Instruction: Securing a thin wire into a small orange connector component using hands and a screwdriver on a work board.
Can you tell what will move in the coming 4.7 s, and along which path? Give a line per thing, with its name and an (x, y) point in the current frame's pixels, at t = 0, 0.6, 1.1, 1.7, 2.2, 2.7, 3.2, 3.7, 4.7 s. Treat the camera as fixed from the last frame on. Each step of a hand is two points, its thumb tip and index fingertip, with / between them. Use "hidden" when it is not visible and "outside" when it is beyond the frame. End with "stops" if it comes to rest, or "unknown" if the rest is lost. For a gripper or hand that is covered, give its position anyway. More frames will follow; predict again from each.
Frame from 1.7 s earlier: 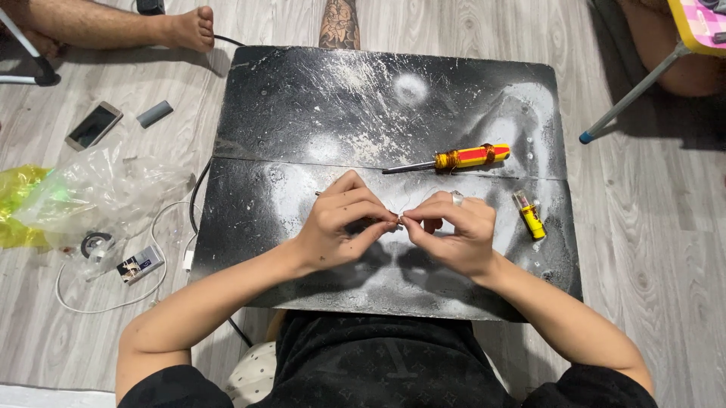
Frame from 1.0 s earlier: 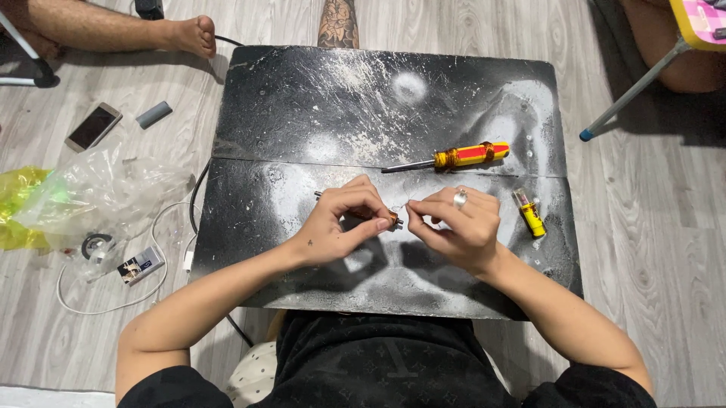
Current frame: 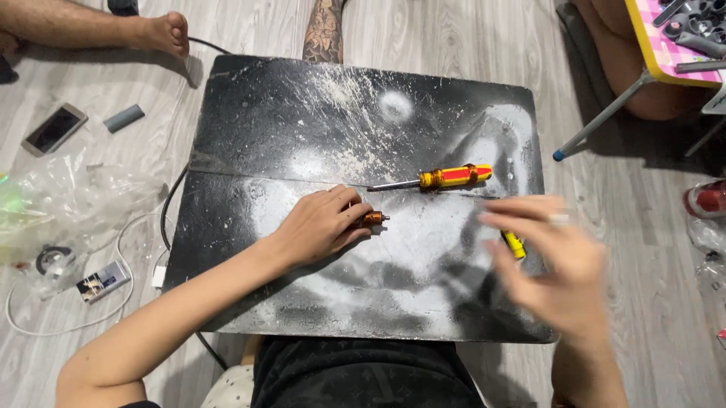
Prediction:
orange-handled screwdriver: (363, 219) (360, 198) (309, 160) (344, 167) (344, 164) (345, 164) (326, 162) (330, 167) (355, 209)
left hand: (370, 228)/(366, 209) (341, 194)/(345, 193) (325, 167)/(322, 146) (338, 163)/(341, 155) (340, 163)/(343, 150) (346, 168)/(347, 150) (334, 176)/(337, 147) (343, 180)/(342, 152) (369, 217)/(370, 205)
right hand: (486, 252)/(484, 220) (373, 209)/(382, 216) (497, 231)/(456, 212) (386, 180)/(355, 98) (364, 189)/(350, 148) (354, 187)/(350, 175) (355, 188)/(345, 192) (365, 190)/(357, 192) (391, 167)/(395, 170)

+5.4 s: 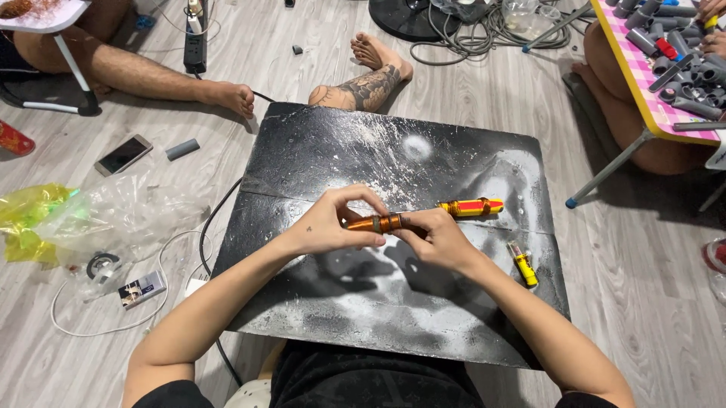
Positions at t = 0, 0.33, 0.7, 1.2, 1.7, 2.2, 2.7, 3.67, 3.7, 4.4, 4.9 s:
orange-handled screwdriver: (372, 224) (373, 246) (371, 216) (365, 239) (376, 258) (367, 212) (368, 242) (367, 227) (366, 222) (366, 235) (375, 254)
left hand: (382, 240)/(384, 212) (381, 261)/(387, 228) (384, 226)/(385, 203) (382, 246)/(384, 219) (381, 275)/(389, 232) (378, 223)/(371, 187) (374, 255)/(382, 226) (376, 238)/(379, 217) (377, 234)/(378, 214) (372, 244)/(381, 209) (379, 268)/(390, 220)
right hand: (398, 231)/(391, 233) (397, 229)/(393, 230) (391, 234)/(388, 236) (394, 233)/(394, 237) (394, 229)/(395, 231) (389, 238)/(386, 245) (399, 232)/(395, 234) (387, 240)/(386, 238) (384, 242)/(384, 240) (390, 239)/(387, 240) (396, 233)/(391, 234)

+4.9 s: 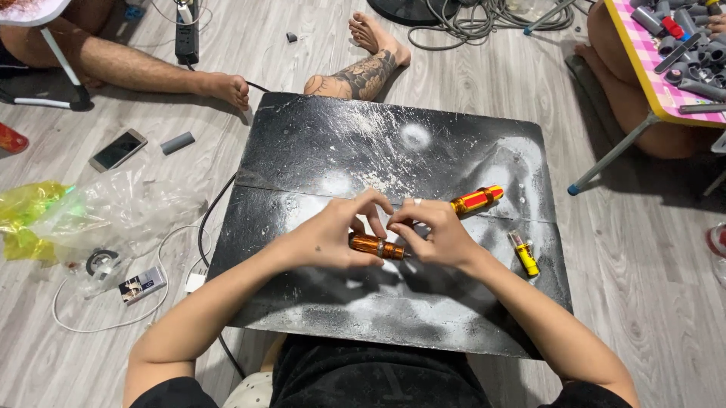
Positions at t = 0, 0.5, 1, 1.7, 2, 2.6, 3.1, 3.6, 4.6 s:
orange-handled screwdriver: (373, 246) (365, 205) (368, 217) (364, 210) (373, 255) (374, 247) (366, 211) (370, 226) (365, 206)
left hand: (378, 260)/(388, 212) (378, 215)/(372, 181) (375, 226)/(376, 194) (374, 219)/(369, 181) (378, 272)/(388, 219) (379, 265)/(382, 204) (380, 221)/(370, 187) (369, 234)/(385, 201) (373, 210)/(384, 200)
right hand: (394, 225)/(390, 225) (387, 229)/(383, 234) (392, 234)/(388, 235) (390, 236)/(387, 239) (400, 226)/(394, 227) (399, 222)/(396, 223) (392, 227)/(391, 232) (395, 230)/(396, 233) (398, 225)/(390, 221)

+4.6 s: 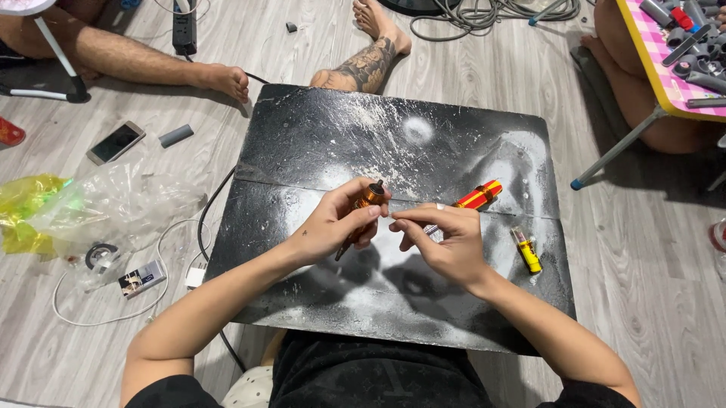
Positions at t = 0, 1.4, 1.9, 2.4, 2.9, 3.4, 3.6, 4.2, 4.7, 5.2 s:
orange-handled screwdriver: (366, 202) (360, 217) (355, 199) (360, 204) (356, 196) (359, 204) (364, 207) (341, 179) (366, 220) (372, 209)
left hand: (375, 206)/(386, 195) (387, 232)/(386, 206) (377, 207)/(378, 189) (382, 210)/(385, 194) (378, 197)/(384, 189) (382, 208)/(387, 195) (387, 211)/(389, 196) (364, 192)/(355, 153) (382, 239)/(381, 205) (386, 220)/(371, 177)
right hand: (401, 221)/(392, 218) (410, 213)/(409, 215) (403, 241)/(401, 243) (405, 248)/(406, 260) (389, 265)/(398, 277) (393, 279)/(407, 289) (382, 293)/(403, 297) (398, 256)/(409, 270) (418, 190)/(428, 211) (391, 249)/(395, 266)

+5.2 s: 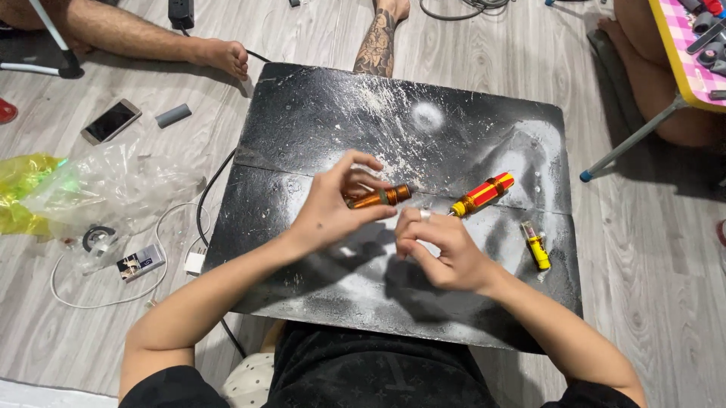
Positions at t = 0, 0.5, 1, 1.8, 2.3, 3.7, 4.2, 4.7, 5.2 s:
orange-handled screwdriver: (378, 198) (377, 175) (358, 186) (350, 193) (353, 197) (360, 205) (352, 205) (335, 185) (321, 165)
thin wire: hidden hidden (396, 209) (400, 209) (403, 214) (408, 216) (403, 212) (384, 185) (366, 162)
left hand: (392, 211)/(378, 165) (371, 176)/(375, 152) (390, 196)/(379, 191) (394, 209)/(367, 200) (394, 217)/(368, 201) (404, 216)/(377, 210) (396, 209)/(372, 208) (378, 185)/(354, 189) (358, 159)/(337, 167)
right hand: (398, 242)/(400, 259) (404, 205)/(401, 226) (400, 216)/(394, 209) (407, 208)/(403, 204) (409, 211)/(406, 212) (412, 214)/(410, 217) (414, 217)/(415, 217) (450, 185)/(445, 187) (476, 169)/(473, 172)

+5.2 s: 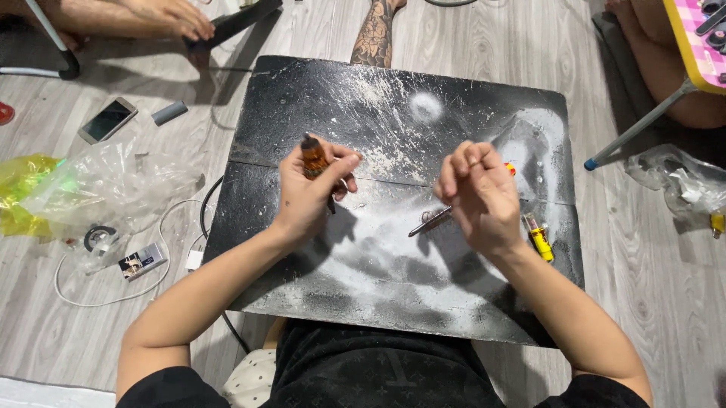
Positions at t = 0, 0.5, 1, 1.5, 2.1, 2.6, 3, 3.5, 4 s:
orange-handled screwdriver: (315, 161) (323, 167) (337, 179) (340, 177) (364, 215) (355, 203) (358, 214) stops
thin wire: (361, 156) (374, 166) (384, 183) hidden hidden (395, 204) (400, 207) (400, 214) (393, 217)
left hand: (353, 154)/(331, 162) (365, 167)/(341, 174) (376, 182)/(353, 184) (375, 178)/(354, 187) (401, 219)/(403, 211) (390, 203)/(390, 206) (397, 221)/(396, 191) (397, 223)/(391, 172) (387, 223)/(384, 180)
right hand: (474, 162)/(472, 164) (421, 194)/(423, 164) (454, 184)/(424, 171) (443, 180)/(419, 183) (397, 220)/(396, 238) (405, 208)/(396, 207) (403, 209)/(400, 205) (409, 212)/(404, 211) (402, 216)/(396, 215)

